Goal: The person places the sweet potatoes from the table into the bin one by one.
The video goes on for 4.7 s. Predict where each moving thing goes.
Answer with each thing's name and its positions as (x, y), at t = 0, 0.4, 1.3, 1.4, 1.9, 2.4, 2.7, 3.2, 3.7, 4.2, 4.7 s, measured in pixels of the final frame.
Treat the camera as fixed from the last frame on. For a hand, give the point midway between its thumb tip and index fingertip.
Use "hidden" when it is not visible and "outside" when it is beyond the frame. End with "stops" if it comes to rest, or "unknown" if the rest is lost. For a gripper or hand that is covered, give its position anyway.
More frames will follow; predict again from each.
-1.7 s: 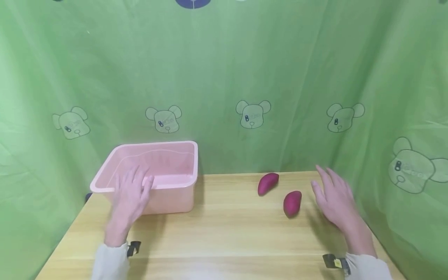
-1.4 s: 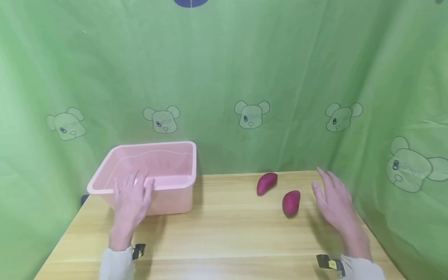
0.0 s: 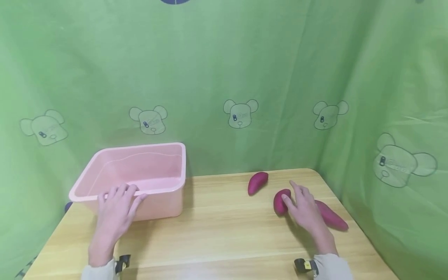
short purple sweet potato: (282, 202) (282, 202) (282, 202) (282, 202) (283, 202) (284, 202) (284, 202) (285, 200) (284, 197) (283, 190) (282, 186)
right hand: (297, 186) (292, 190) (287, 196) (287, 196) (289, 196) (291, 198) (292, 197) (293, 196) (294, 192) (293, 186) (293, 182)

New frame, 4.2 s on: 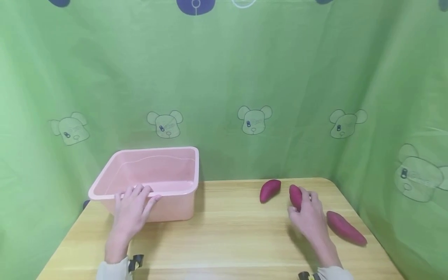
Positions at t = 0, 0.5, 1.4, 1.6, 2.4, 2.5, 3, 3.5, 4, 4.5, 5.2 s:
short purple sweet potato: (297, 198) (296, 194) (294, 191) (294, 190) (293, 189) (292, 188) (290, 188) (286, 189) (284, 189) (281, 190) (272, 192)
right hand: (307, 195) (307, 190) (305, 188) (305, 187) (303, 186) (302, 186) (300, 186) (297, 187) (294, 187) (291, 188) (283, 190)

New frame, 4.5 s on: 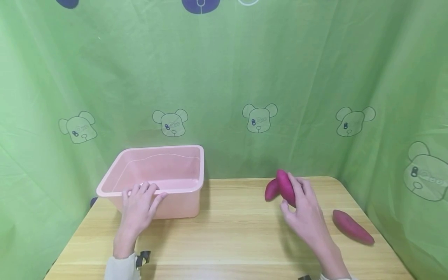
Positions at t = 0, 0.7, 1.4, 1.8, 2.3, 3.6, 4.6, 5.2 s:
short purple sweet potato: (286, 188) (278, 190) (271, 190) (266, 189) (262, 189) (247, 185) (235, 182) (228, 180)
right hand: (297, 186) (289, 188) (282, 187) (277, 187) (273, 186) (257, 183) (245, 180) (239, 177)

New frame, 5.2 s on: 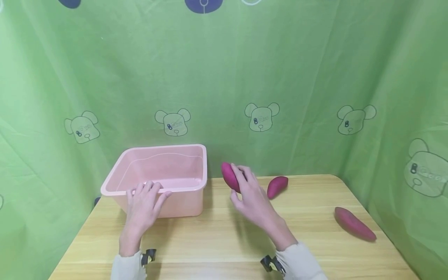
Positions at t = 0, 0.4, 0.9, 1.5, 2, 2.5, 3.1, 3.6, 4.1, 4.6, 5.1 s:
short purple sweet potato: (232, 178) (227, 177) (222, 175) (216, 173) (210, 172) (204, 170) (199, 168) (193, 168) (188, 169) (187, 171) (188, 178)
right hand: (243, 176) (238, 175) (233, 173) (228, 171) (222, 170) (215, 169) (210, 167) (204, 167) (199, 167) (196, 168) (194, 171)

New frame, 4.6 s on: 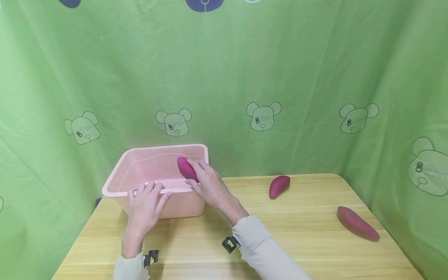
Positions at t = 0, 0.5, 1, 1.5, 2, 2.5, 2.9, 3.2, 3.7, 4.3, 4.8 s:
right hand: (198, 169) (196, 171) (197, 172) (202, 173) (211, 174) (222, 179) (234, 182) (243, 183) (253, 183) (259, 182) (271, 179)

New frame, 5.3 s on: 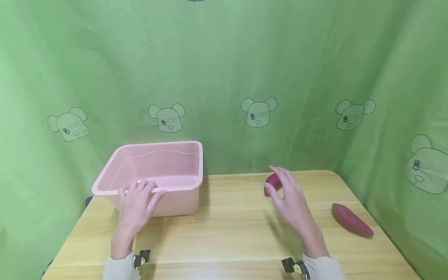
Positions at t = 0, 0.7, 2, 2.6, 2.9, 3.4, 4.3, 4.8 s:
right hand: (278, 175) (298, 172) (331, 180) (342, 186) (346, 194) (348, 204) (354, 211) (354, 208)

